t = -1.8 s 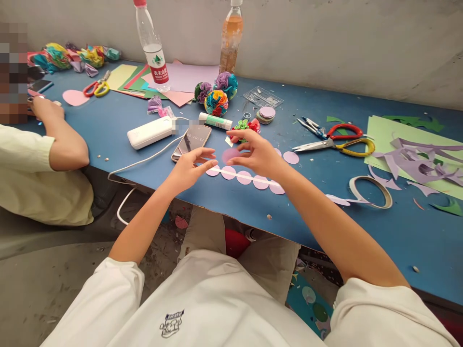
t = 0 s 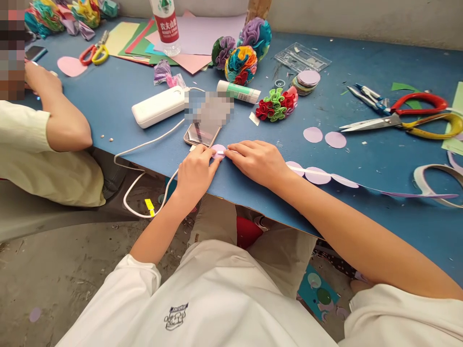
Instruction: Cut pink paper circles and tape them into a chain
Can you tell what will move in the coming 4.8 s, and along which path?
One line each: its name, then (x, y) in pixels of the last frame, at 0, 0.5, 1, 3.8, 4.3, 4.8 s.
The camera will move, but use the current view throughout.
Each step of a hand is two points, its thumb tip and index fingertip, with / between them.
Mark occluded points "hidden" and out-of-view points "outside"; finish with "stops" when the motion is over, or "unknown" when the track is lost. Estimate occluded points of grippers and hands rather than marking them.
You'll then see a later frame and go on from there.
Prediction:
white tape roll: (441, 186) (441, 186) (441, 186) (430, 179) (459, 189) outside
chain of pink paper circles: (304, 172) (322, 176) (315, 177) (283, 172) (261, 168) (262, 167)
pink paper circle: (313, 135) (313, 135) (313, 135) (313, 135) (318, 138) outside
left hand: (219, 157)/(215, 154) (218, 156)/(218, 156) (220, 159)/(218, 155) (349, 170)/(334, 164) (310, 135)/(311, 133) outside
right hand: (231, 155)/(226, 154) (235, 164)/(228, 154) (237, 170)/(230, 157) outside outside outside

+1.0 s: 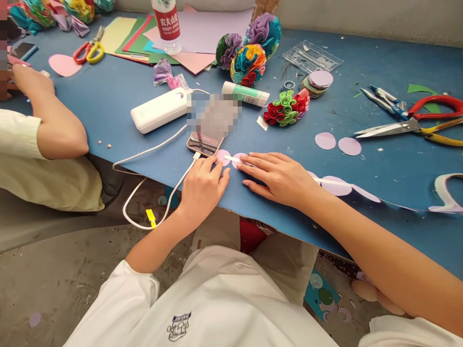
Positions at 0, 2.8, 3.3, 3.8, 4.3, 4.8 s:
white tape roll: (450, 193) (446, 187) outside outside outside outside
chain of pink paper circles: (322, 182) (292, 177) (274, 174) (277, 175) (278, 176) (266, 171)
pink paper circle: (326, 141) (326, 141) (330, 145) outside outside outside
left hand: (226, 168)/(223, 162) (368, 183)/(350, 174) (321, 141)/(323, 139) outside outside outside
right hand: (244, 180)/(236, 165) outside outside outside outside outside

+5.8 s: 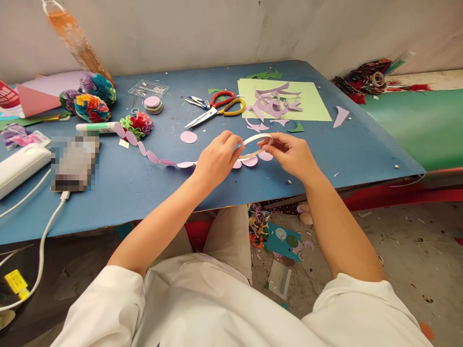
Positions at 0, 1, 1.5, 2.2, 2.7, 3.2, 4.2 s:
white tape roll: (255, 147) (263, 144) (270, 143) (277, 141) stops
chain of pink paper circles: (174, 164) (189, 166) (190, 163) (173, 158) (192, 162) (203, 163) (195, 164)
pink paper circle: (188, 137) (188, 137) (188, 137) (188, 137) (193, 139) (198, 141) (282, 155)
left hand: (243, 148)/(243, 150) (276, 183)/(258, 165) (276, 183)/(257, 165) (225, 139)/(222, 134) (191, 139)/(187, 143) (203, 129)/(205, 130) (310, 172)/(286, 159)
right hand: (261, 146)/(257, 139) (271, 147)/(268, 141) (287, 140)/(276, 140) (296, 138)/(284, 129) stops

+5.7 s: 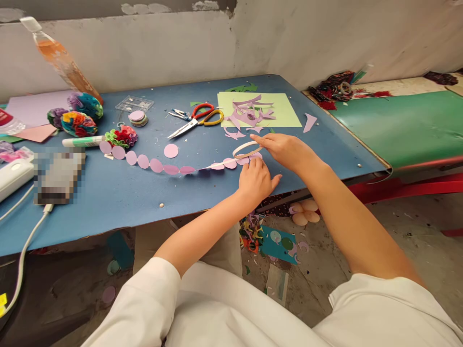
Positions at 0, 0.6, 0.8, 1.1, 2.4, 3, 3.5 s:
white tape roll: (247, 149) (258, 146) (253, 146) (250, 149) (256, 147) (258, 149) (272, 147)
chain of pink paper circles: (179, 171) (182, 144) (176, 140) (176, 140) (181, 169) stops
left hand: (280, 174)/(261, 163) (279, 173)/(262, 166) (277, 173)/(264, 170) (265, 177)/(254, 175) (274, 182)/(248, 159) (273, 182)/(247, 158) (270, 180)/(247, 161)
right hand: (270, 145)/(250, 136) (277, 141)/(260, 134) (266, 140)/(255, 130) (263, 144)/(251, 133) (271, 143)/(259, 133) (281, 143)/(261, 137) (292, 141)/(273, 135)

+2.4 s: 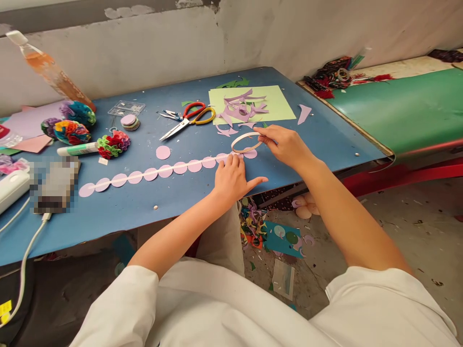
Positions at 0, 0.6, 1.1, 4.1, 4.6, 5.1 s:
white tape roll: (247, 143) (250, 145) (264, 142) hidden (181, 147) (172, 141)
chain of pink paper circles: (174, 170) (172, 169) (172, 169) (182, 169) (113, 131) (119, 136)
left hand: (267, 176)/(240, 155) (265, 176)/(240, 155) (262, 175)/(240, 157) (88, 115)/(101, 124) (60, 88)/(69, 99) (185, 177)/(177, 160)
right hand: (261, 137)/(249, 128) (272, 136)/(252, 132) (284, 133)/(265, 129) unknown

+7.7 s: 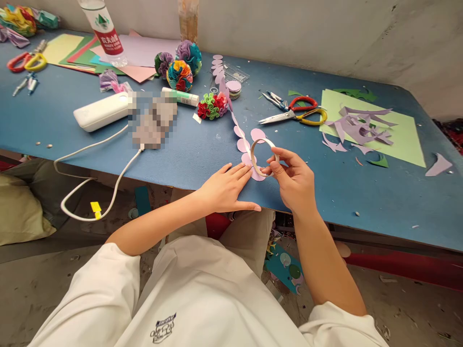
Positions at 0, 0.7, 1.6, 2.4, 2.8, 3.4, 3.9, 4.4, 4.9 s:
white tape roll: (264, 157) (267, 168) (278, 185) (278, 171) (275, 170) (278, 167) (276, 171) (275, 172) (272, 174)
chain of pink paper circles: (230, 108) (232, 109) (232, 112) (238, 115) stops
pink paper circle: (258, 135) (258, 135) (258, 135) (259, 129) (254, 121) (256, 193) (267, 193) stops
left hand: (261, 209)/(253, 169) (261, 209)/(253, 168) (254, 174)/(256, 164) (251, 124)/(255, 123) (246, 116)/(247, 124) (254, 202)/(251, 202) (271, 220)/(266, 197) (271, 221)/(265, 196) (267, 209)/(256, 178)
right hand: (269, 161)/(268, 150) (269, 167)/(268, 156) (284, 181)/(274, 167) (274, 145)/(266, 157) (284, 152)/(264, 152) (276, 156)/(267, 148) (276, 156)/(259, 153) (273, 159)/(257, 153) (271, 165)/(257, 158)

